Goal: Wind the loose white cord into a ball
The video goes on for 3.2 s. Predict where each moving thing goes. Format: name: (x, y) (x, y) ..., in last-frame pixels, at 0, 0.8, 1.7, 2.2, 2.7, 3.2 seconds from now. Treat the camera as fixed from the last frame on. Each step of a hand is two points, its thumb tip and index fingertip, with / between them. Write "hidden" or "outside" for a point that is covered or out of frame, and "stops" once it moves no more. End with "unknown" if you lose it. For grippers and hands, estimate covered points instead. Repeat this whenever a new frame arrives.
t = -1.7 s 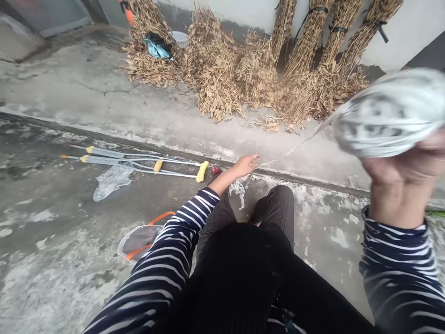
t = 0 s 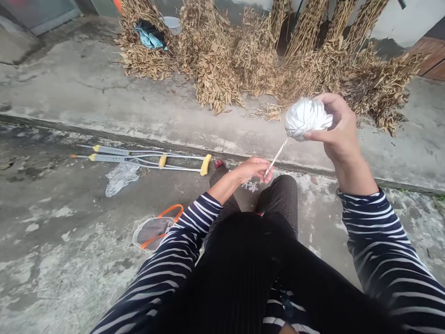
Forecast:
ball of white cord: (307, 119) (326, 107) (309, 137) (322, 124) (314, 123) (290, 132)
loose white cord: (268, 171) (276, 144) (279, 139) (267, 149) (268, 160) (276, 184)
left hand: (275, 169)/(270, 174) (278, 145)/(276, 142) (279, 139)/(280, 146) (268, 153)/(270, 148) (268, 165)/(267, 166) (278, 191)/(278, 196)
right hand: (304, 131)/(319, 104) (339, 114)/(333, 65) (320, 142)/(303, 117) (330, 132)/(326, 95) (316, 136)/(321, 106) (283, 152)/(291, 124)

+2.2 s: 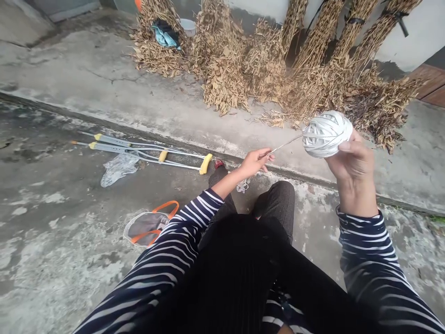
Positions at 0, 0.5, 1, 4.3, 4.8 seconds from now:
ball of white cord: (327, 134) (320, 132) (296, 139) hidden hidden
loose white cord: (270, 154) (270, 164) (277, 188) (246, 129) (224, 130)
left hand: (270, 157)/(273, 153) (269, 169)/(269, 171) (279, 195)/(278, 201) (237, 130)/(240, 132) (212, 134)/(211, 135)
right hand: (334, 142)/(333, 108) (321, 145)/(328, 117) (287, 158)/(297, 131) unknown

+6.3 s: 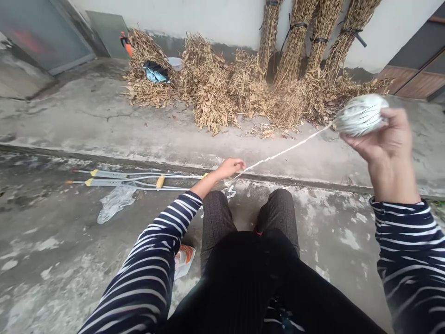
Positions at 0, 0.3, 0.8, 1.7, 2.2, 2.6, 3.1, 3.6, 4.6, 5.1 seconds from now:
ball of white cord: (362, 115) (299, 148) (308, 167) (289, 196) (287, 187) (287, 188) (303, 166) (302, 144) (289, 195) (292, 195)
loose white cord: (246, 170) (257, 177) (273, 158) (254, 162) (267, 191) (265, 182) (250, 184) (281, 176) (249, 160) (263, 197)
left hand: (242, 167)/(247, 168) (287, 145)/(290, 139) (279, 158)/(276, 163) (253, 164)/(255, 165) (276, 185)/(279, 179) (259, 185)/(258, 185) (251, 186)/(247, 190) (286, 172)/(291, 169) (251, 159)/(252, 158) (276, 187)/(279, 187)
right hand: (372, 112)/(369, 97) (306, 143)/(297, 135) (319, 168)/(299, 147) (299, 196)/(282, 180) (289, 191)/(282, 177) (289, 194)/(278, 183) (301, 174)/(296, 160) (298, 156)/(290, 138) (296, 196)/(279, 185) (296, 191)/(282, 186)

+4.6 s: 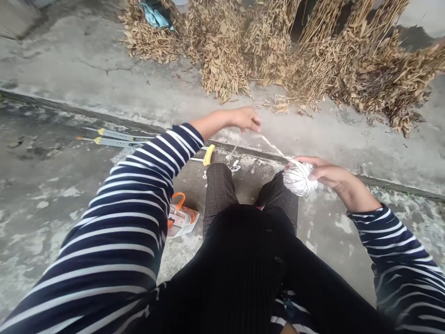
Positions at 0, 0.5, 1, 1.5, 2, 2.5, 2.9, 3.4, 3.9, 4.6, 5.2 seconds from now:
ball of white cord: (300, 177) (302, 178) (296, 182) (300, 184) (305, 174) (300, 182) (303, 179) (300, 179) (307, 152) (323, 126) (314, 129)
loose white cord: (259, 135) (270, 176) (262, 162) (263, 160) (282, 162) (264, 162) (274, 165) (261, 151) (264, 161) (275, 136) (270, 141)
left hand: (262, 133)/(263, 133) (286, 168)/(289, 168) (278, 163)/(271, 166) (276, 159)/(271, 161) (285, 167)/(289, 164) (279, 163)/(278, 164) (278, 171)/(278, 171) (263, 154)/(259, 159) (277, 155)/(265, 163) (281, 140)/(276, 143) (278, 136)/(276, 139)
right hand: (307, 179)/(290, 165) (307, 174)/(292, 167) (302, 181)/(284, 168) (312, 183)/(285, 156) (312, 169)/(295, 158) (311, 178)/(292, 165) (313, 169)/(293, 162) (309, 172)/(292, 159) (317, 159)/(306, 133) (337, 131)/(335, 90) (330, 126)/(320, 98)

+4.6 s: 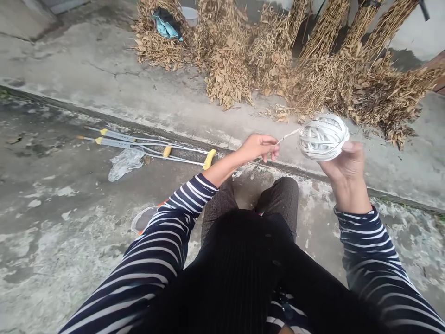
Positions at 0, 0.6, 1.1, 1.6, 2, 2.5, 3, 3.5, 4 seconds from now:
ball of white cord: (323, 137) (316, 139) (307, 132) (322, 106) (382, 19) outside outside (343, 75) (344, 109)
loose white cord: (277, 144) (272, 149) (283, 135) (287, 134) (302, 117) (294, 136) (287, 118) (291, 123) (285, 126)
left hand: (283, 148)/(278, 150) (280, 144)/(277, 147) (287, 138)/(288, 134) (292, 134)/(289, 139) (310, 121)/(307, 126) (302, 142)/(290, 150) (287, 115)/(292, 101) (306, 108)/(301, 112) (293, 122)/(288, 129)
right hand: (337, 142)/(334, 105) (330, 138)/(321, 111) (322, 127)/(309, 118) (341, 98)/(330, 89) outside unknown

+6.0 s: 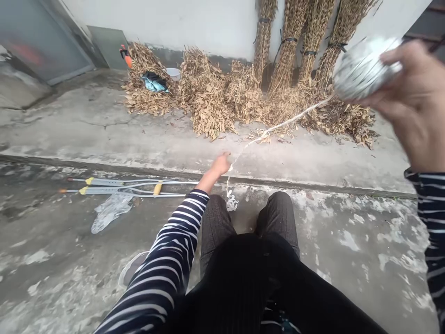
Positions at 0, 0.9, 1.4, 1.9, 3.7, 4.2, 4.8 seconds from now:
ball of white cord: (365, 70) (293, 125) (293, 123) (290, 122) hidden hidden (277, 97)
loose white cord: (235, 160) (267, 159) (267, 162) (262, 179) (250, 157) (235, 163) (260, 156)
left hand: (236, 163)/(238, 158) (273, 150)/(270, 158) (275, 160)/(271, 163) (266, 169)/(265, 181) (255, 156)/(252, 162) (236, 166)/(233, 168) (277, 126)/(273, 117)
right hand: (385, 62)/(382, 48) (297, 121)/(289, 113) (297, 119)/(300, 117) (282, 134)/(294, 112) unknown

